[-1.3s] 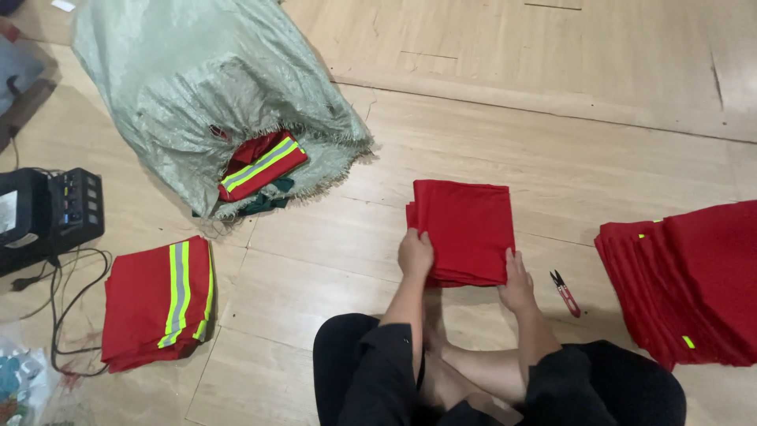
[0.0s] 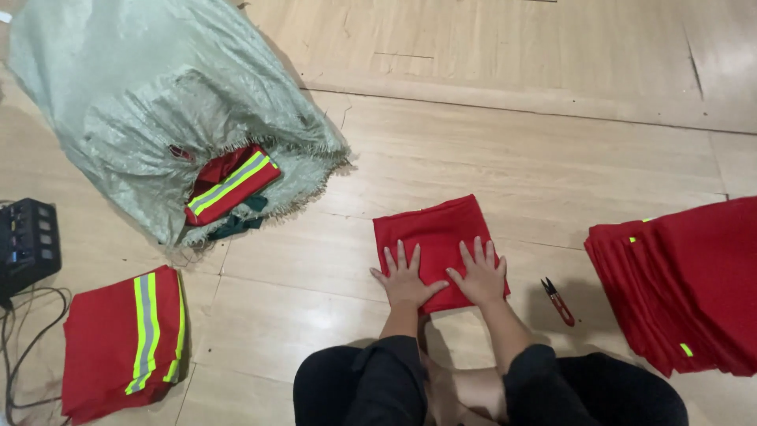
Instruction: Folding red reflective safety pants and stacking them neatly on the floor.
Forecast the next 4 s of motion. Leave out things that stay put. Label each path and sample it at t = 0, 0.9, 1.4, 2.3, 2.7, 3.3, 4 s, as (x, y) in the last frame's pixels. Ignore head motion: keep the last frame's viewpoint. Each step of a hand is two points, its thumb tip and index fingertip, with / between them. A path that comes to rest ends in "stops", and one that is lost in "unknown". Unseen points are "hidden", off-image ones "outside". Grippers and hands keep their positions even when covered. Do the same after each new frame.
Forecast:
folded red safety pants: (438, 253) (465, 289) (479, 227) (455, 246) (454, 262) (450, 303) (452, 300)
left hand: (447, 285)/(417, 248) (436, 270)/(423, 263) (436, 249)/(431, 246) (436, 284)/(432, 287) (414, 295)/(406, 290) (411, 285)/(392, 280) (407, 240)/(403, 250)
right hand: (447, 269)/(460, 245) (491, 255)/(503, 238) (547, 239)/(555, 234) (473, 304)/(468, 265) (470, 337)/(454, 300) (442, 304)/(437, 277) (424, 313)/(425, 281)

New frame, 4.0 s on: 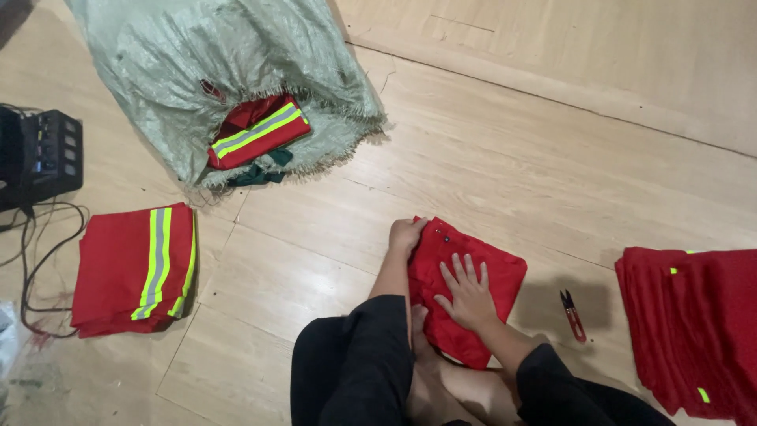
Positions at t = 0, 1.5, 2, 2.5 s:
folded red safety pants: (465, 290) (442, 255) (440, 244) (449, 250)
left hand: (431, 221)/(425, 230) (426, 226)/(422, 207) (426, 226)/(415, 204) (431, 267)/(391, 256)
right hand: (434, 297)/(441, 266) (463, 220)/(482, 201) (460, 266)/(483, 244) (488, 275)/(535, 279)

